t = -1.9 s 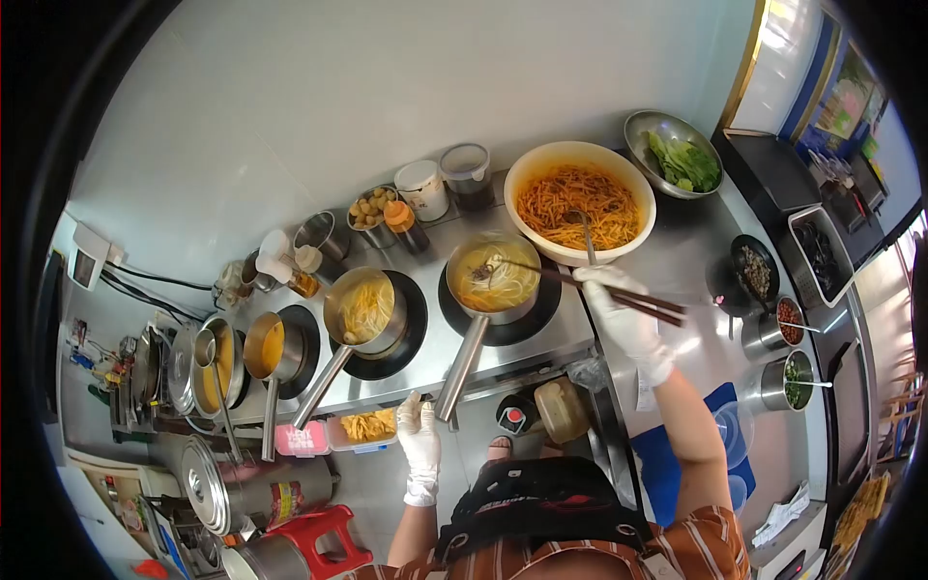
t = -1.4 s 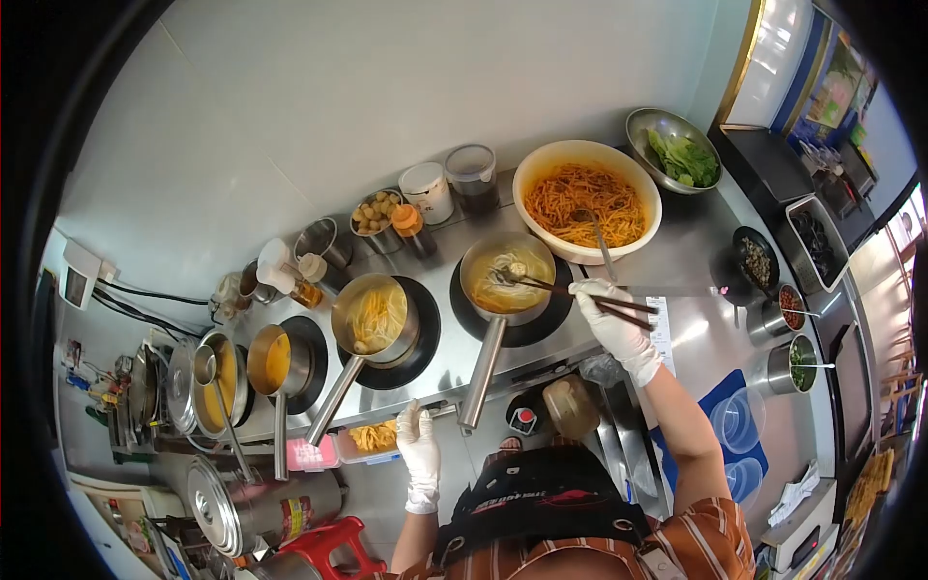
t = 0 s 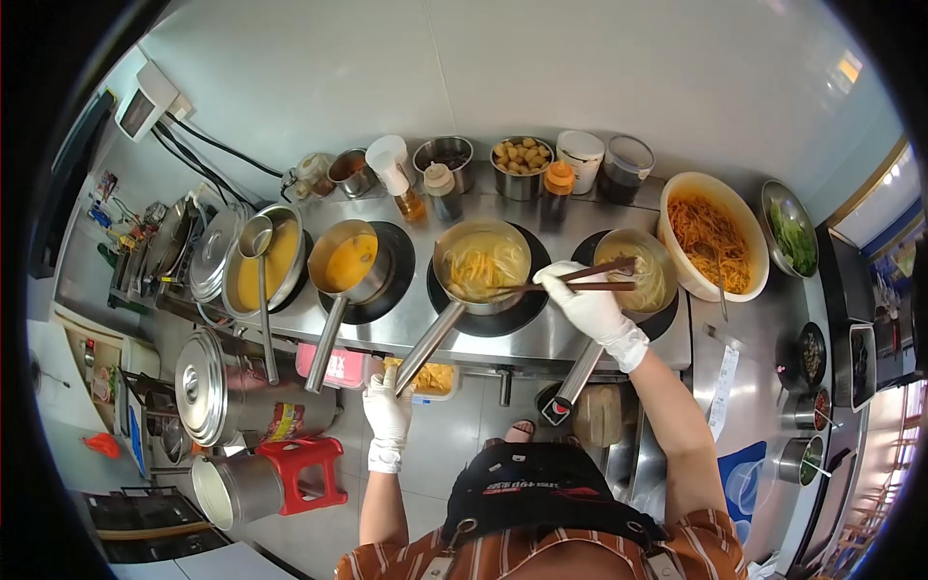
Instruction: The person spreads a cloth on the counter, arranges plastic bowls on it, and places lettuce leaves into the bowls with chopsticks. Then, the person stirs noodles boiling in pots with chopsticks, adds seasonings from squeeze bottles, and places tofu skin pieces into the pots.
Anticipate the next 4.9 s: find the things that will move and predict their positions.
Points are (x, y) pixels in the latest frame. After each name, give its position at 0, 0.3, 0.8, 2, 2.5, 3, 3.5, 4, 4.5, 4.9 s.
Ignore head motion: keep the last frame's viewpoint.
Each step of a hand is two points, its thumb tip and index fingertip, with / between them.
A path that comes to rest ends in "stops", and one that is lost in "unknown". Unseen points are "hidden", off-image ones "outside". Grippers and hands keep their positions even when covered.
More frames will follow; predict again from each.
long dark wooden chopsticks: (563, 283) (567, 272) (609, 307) (738, 351) (710, 372) (634, 412) (657, 458) (669, 527) outside (730, 530)
left hand: (410, 389)/(394, 368) (411, 389)/(393, 365) (413, 370)/(395, 347) (516, 353)/(520, 346) (594, 367)/(601, 359) (657, 413)/(664, 416) (671, 433)/(681, 447) (686, 505)/(689, 514) (708, 568)/(715, 563) (694, 516)/(696, 505)
right hand: (546, 279)/(543, 279) (552, 269)/(550, 266) (632, 304)/(620, 301) (742, 345)/(736, 339) (724, 390)/(721, 381) (652, 436)/(648, 423) (658, 507)/(647, 497) outside outside (743, 542)/(737, 538)

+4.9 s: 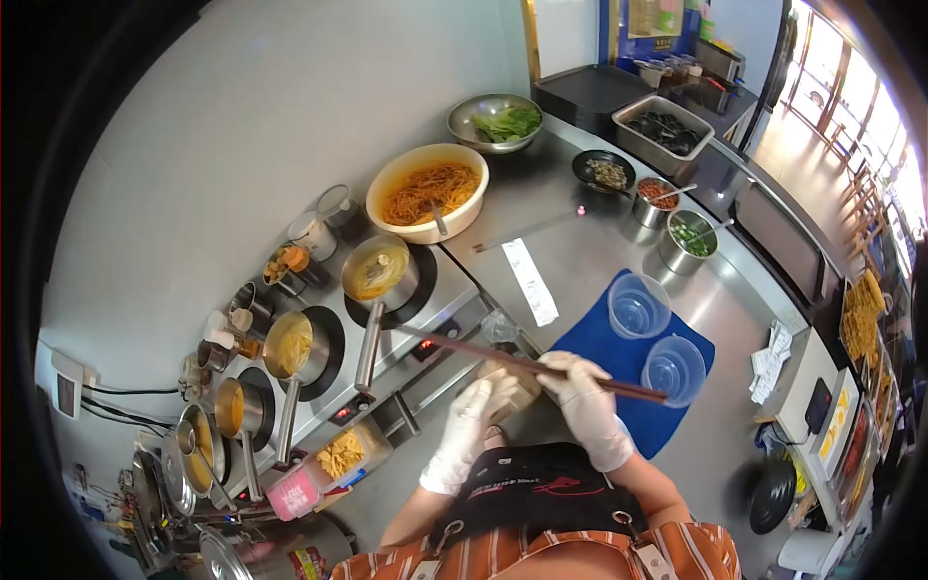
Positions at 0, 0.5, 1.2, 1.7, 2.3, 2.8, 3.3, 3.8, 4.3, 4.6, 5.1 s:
long dark wooden chopsticks: (531, 365) (568, 174) (523, 113) (512, 118) (539, 93) (601, 111) (736, 329) (662, 354) (726, 314) (605, 155) (506, 112)
green lettuce leaf: hidden hidden hidden (494, 101) (491, 99) (526, 102) (665, 254) (628, 305) stops
left hand: (481, 383)/(499, 374) (349, 346)/(360, 344) (387, 313)/(396, 314) (404, 310)/(412, 311) (405, 318)/(413, 318) (423, 315)/(431, 315) (481, 329)/(491, 333) (460, 345)/(470, 347) (461, 335)/(471, 338) (449, 321)/(458, 322) (419, 335)/(426, 335)
right hand: (575, 362)/(556, 364) (574, 171)/(568, 168) (514, 112)/(515, 112) (510, 115)/(509, 116) (541, 88)/(540, 87) (617, 113)/(612, 110) (761, 363)/(756, 358) (660, 358)/(658, 354) (744, 309)/(734, 311) (613, 157)/(610, 150) (497, 112)/(497, 111)

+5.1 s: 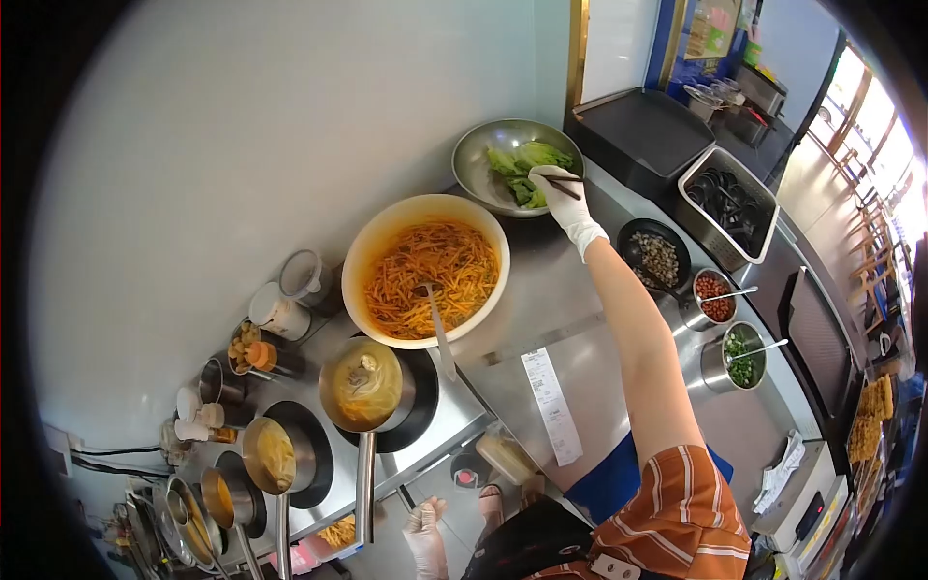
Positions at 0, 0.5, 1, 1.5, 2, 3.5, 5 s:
long dark wooden chopsticks: (548, 177) (590, 166) (725, 247) outside outside outside (595, 170)
green lettuce leaf: (522, 174) (525, 166) (597, 186) (745, 560) (699, 555) (695, 531) hidden
left hand: (427, 505)/(435, 500) (437, 491)/(443, 486) (460, 493)/(468, 487) (534, 517)/(542, 514) (519, 531)/(527, 527) (669, 521)/(670, 513) (435, 502)/(441, 498)
right hand: (535, 176)/(534, 173) (592, 153)/(589, 152) (754, 252)/(744, 245) outside outside outside (578, 163)/(578, 163)

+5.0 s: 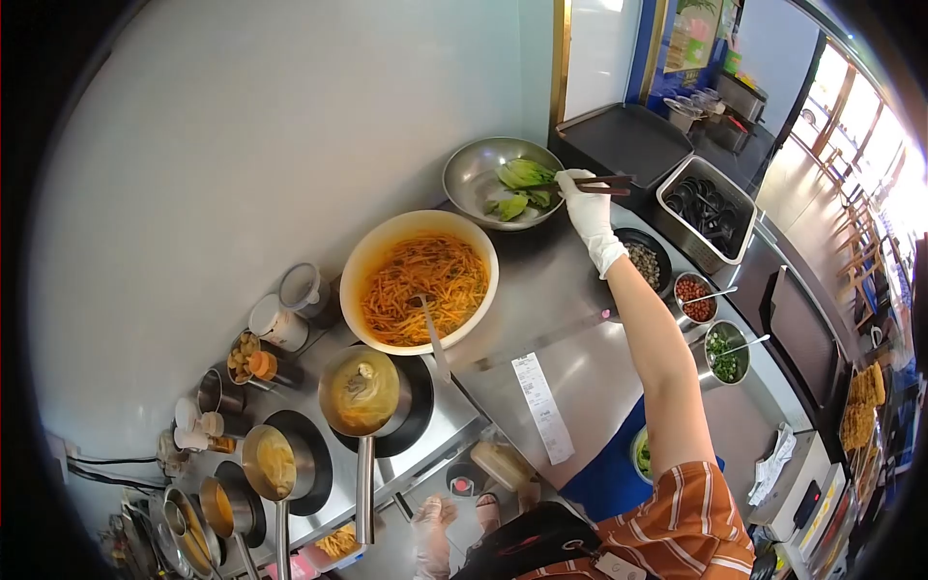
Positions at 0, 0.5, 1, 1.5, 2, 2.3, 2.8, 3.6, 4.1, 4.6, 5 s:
long dark wooden chopsticks: (574, 184) (572, 191) (575, 189) (577, 193) (561, 202) (581, 197) (594, 196) (572, 217) (505, 216) stops
pale green lettuce leaf: (510, 206) (503, 201) (524, 190) (522, 198) (522, 198) (509, 196) (493, 183) (411, 288) (446, 322) (598, 384) (690, 496)
left hand: (433, 500)/(439, 497) (430, 495)/(436, 492) (430, 498)/(436, 494) (434, 495)/(440, 493) (437, 494)/(442, 491) (453, 484)/(457, 479) (440, 311)/(440, 302) (406, 277)/(409, 270) (449, 317)/(446, 303) (604, 391)/(607, 368) (683, 502)/(711, 483)
right hand: (558, 178)/(558, 178) (559, 183)/(559, 186) (567, 179)/(567, 180) (565, 187)/(567, 186) (550, 197)/(552, 196) (573, 190)/(573, 190) (600, 191)/(594, 189) (576, 219)/(569, 213) (520, 230)/(508, 203) (611, 391)/(621, 372) (694, 500)/(709, 484)

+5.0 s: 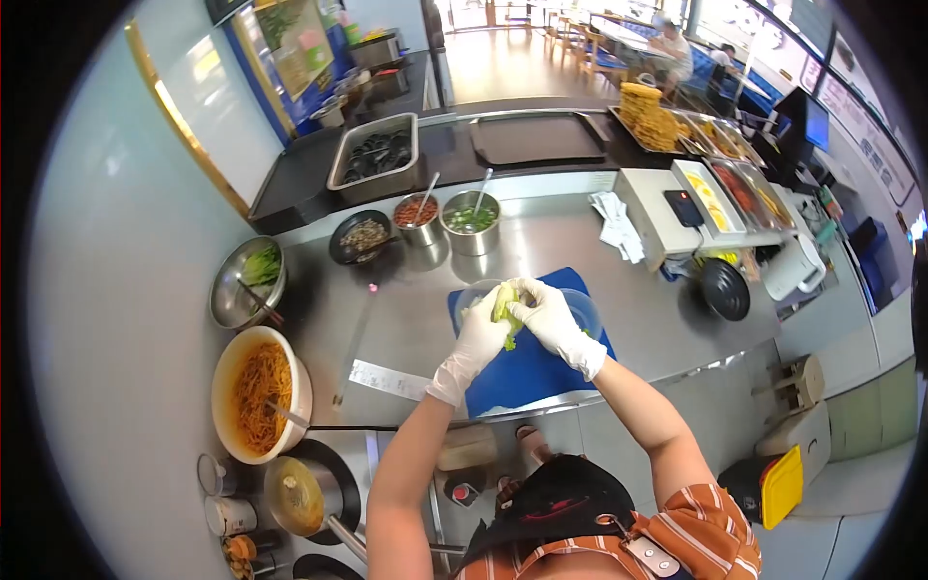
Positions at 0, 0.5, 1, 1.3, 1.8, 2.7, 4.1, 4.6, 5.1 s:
long dark wooden chopsticks: (260, 302) (260, 302) (260, 302) (260, 302) (260, 302) (260, 302) (260, 302) (260, 302) (273, 245)
pale green lettuce leaf: (508, 310) (543, 298) (561, 314) (561, 317) (508, 299) (491, 316) stops
torn lettuce piece: hidden hidden hidden (564, 318) (589, 305) (574, 300) hidden hidden hidden
left hand: (506, 319)/(510, 285) (536, 295)/(542, 278) (560, 283)/(560, 275) (552, 286)/(555, 283) (510, 259)/(511, 257) (565, 314)/(563, 315) outside outside outside
right hand: (510, 308)/(508, 288) (551, 291)/(549, 277) (567, 288)/(560, 285) (572, 295)/(563, 295) (606, 279)/(594, 276) (595, 270)/(581, 265) (322, 377)/(316, 367) (284, 317)/(254, 295) (269, 242)/(265, 241)

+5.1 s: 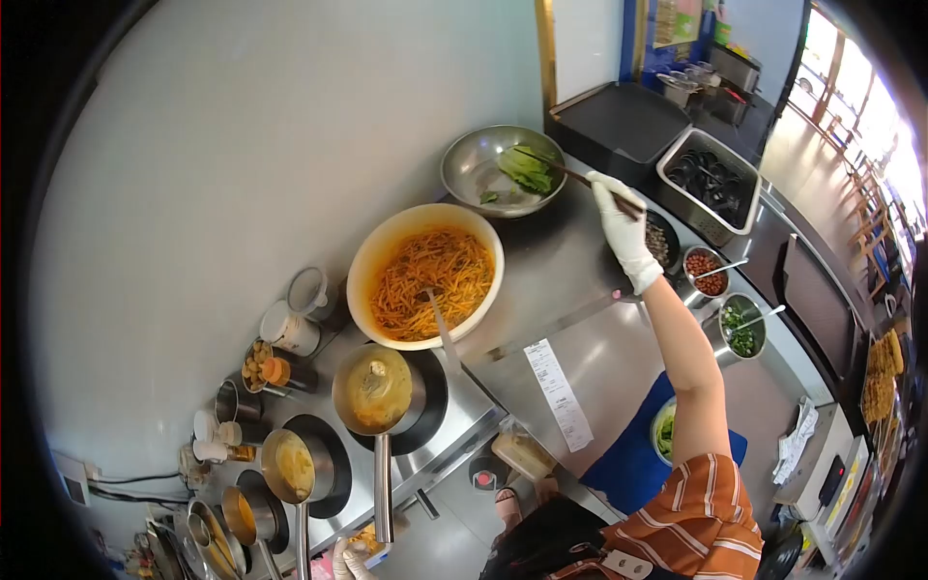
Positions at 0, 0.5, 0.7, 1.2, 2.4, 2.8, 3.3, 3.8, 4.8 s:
long dark wooden chopsticks: (583, 180) (826, 433) (806, 532) outside outside outside outside (656, 532) (298, 487)
torn lettuce piece: hidden (706, 498) (706, 498) (706, 498) (737, 543) (742, 561) (740, 567) hidden hidden
left hand: (351, 552)/(350, 539) (445, 500)/(451, 483) (476, 513)/(485, 497) (471, 552)/(482, 541) (572, 553)/(580, 546) (556, 553)/(565, 546) (561, 556)/(569, 548) (573, 579)/(583, 557) (292, 569)/(282, 563)
right hand: (598, 188)/(593, 180) (866, 471)/(857, 455) unknown

